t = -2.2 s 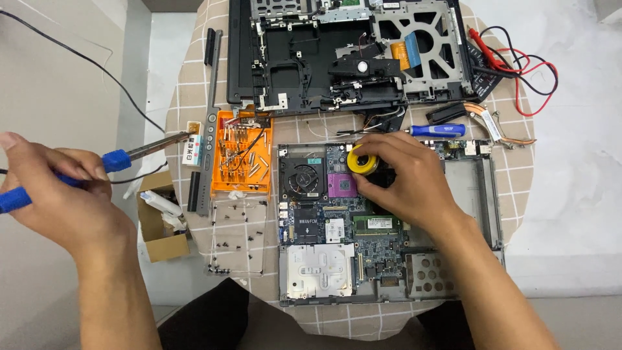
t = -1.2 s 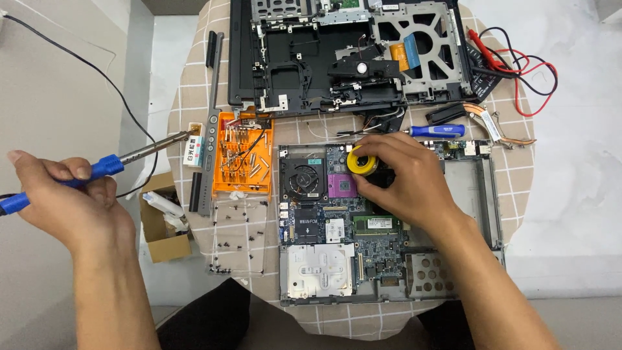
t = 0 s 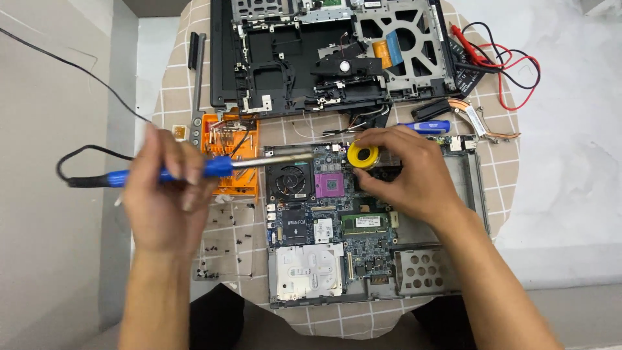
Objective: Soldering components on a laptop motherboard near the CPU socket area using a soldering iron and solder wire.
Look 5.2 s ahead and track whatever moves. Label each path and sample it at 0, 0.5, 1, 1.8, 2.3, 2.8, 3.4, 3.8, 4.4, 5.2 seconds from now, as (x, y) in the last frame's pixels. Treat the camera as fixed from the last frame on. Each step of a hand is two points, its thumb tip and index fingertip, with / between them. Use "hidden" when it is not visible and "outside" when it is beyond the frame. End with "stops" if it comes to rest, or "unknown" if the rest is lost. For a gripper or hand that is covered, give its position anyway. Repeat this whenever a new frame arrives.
blue-handled soldering iron: (212, 168) (223, 174) (227, 175) stops
yellow solder wire spool: (363, 155) (357, 160) (355, 159) stops
left hand: (150, 127)/(175, 170) (195, 130)/(215, 177) (204, 132)/(224, 177) (207, 131)/(229, 178) stops

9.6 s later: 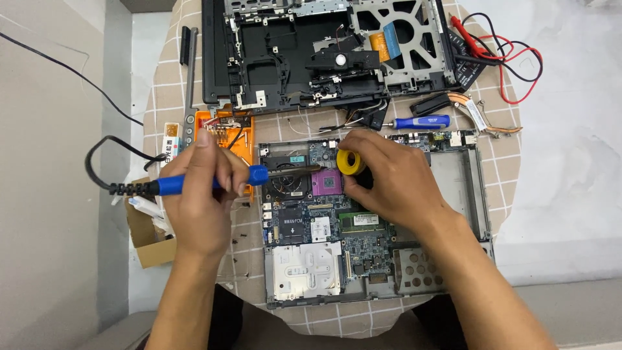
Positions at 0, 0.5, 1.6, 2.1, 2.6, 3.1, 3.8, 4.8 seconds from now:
blue-handled soldering iron: (226, 179) (228, 179) (234, 181) (234, 181) (232, 180) (116, 164) (61, 175) (70, 172)
yellow solder wire spool: (350, 161) (350, 161) (350, 161) (350, 160) (354, 159) (371, 135) (359, 136) (357, 140)
left hand: (202, 135)/(228, 185) (206, 136)/(230, 185) (214, 140)/(241, 188) (214, 140)/(240, 189) (210, 139)/(235, 187) (20, 135)/(69, 181) outside/(11, 196) outside/(28, 188)
right hand: (345, 176)/(342, 143) (346, 175)/(343, 143) (347, 175)/(342, 143) (347, 176)/(342, 143) (346, 174)/(346, 142) (363, 154)/(364, 117) (351, 154)/(353, 121) (350, 158)/(350, 125)

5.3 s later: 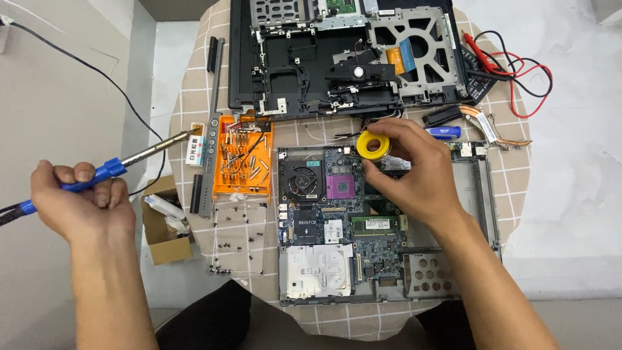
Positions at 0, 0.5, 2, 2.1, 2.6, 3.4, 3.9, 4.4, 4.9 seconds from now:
blue-handled soldering iron: (104, 171) (95, 165) (104, 159) (105, 158) (109, 156) (112, 156) (111, 156) (107, 159) (106, 164)
left hand: (52, 168)/(67, 185) (29, 149)/(61, 174) (25, 140)/(68, 167) (22, 138)/(68, 164) (26, 136)/(75, 161) (34, 134)/(79, 161) (36, 135)/(79, 165) (28, 142)/(74, 167) (34, 153)/(71, 171)

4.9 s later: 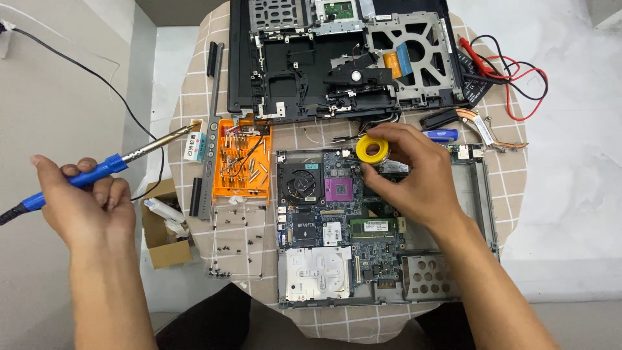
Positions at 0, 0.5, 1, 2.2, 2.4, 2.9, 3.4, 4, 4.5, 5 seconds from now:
blue-handled soldering iron: (107, 167) (192, 163) (245, 172) (255, 174) (255, 175) (258, 174) (264, 178) stops
yellow solder wire spool: (372, 149) (382, 166) (370, 160) (368, 164) stops
left hand: (35, 157)/(72, 175) (134, 124)/(154, 161) (217, 128)/(240, 169) (236, 130)/(256, 174) (236, 129)/(256, 174) (238, 131)/(259, 176) (247, 134)/(272, 180) (256, 137)/(279, 186) (251, 136)/(276, 185) (250, 138)/(274, 185)
right hand: (365, 166)/(368, 136) (379, 184)/(379, 151) (371, 181)/(368, 148) (362, 180)/(364, 147) (361, 179)/(364, 147) (362, 180)/(365, 147) (362, 179)/(364, 147) (361, 180)/(358, 159) stops

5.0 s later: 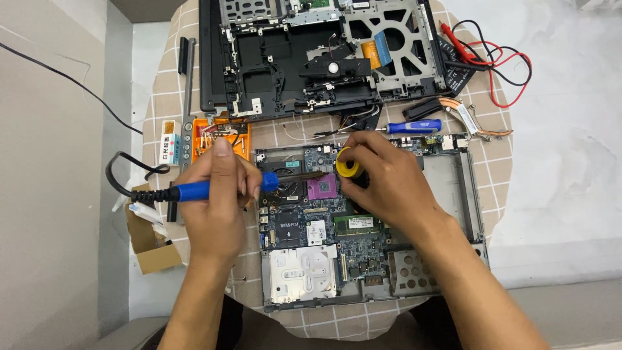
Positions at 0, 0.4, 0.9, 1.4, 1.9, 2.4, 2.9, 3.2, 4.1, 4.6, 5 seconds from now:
blue-handled soldering iron: (238, 186) (238, 184) (239, 190) (236, 192) (236, 194) (239, 195) (245, 197) stops
left hand: (218, 140)/(249, 188) (220, 139)/(251, 186) (220, 147)/(255, 194) (213, 151)/(247, 196) (212, 153)/(246, 200) (219, 152)/(253, 200) (227, 152)/(257, 202) (226, 150)/(259, 203) (227, 145)/(262, 198) (234, 146)/(266, 202) (237, 147)/(269, 202)

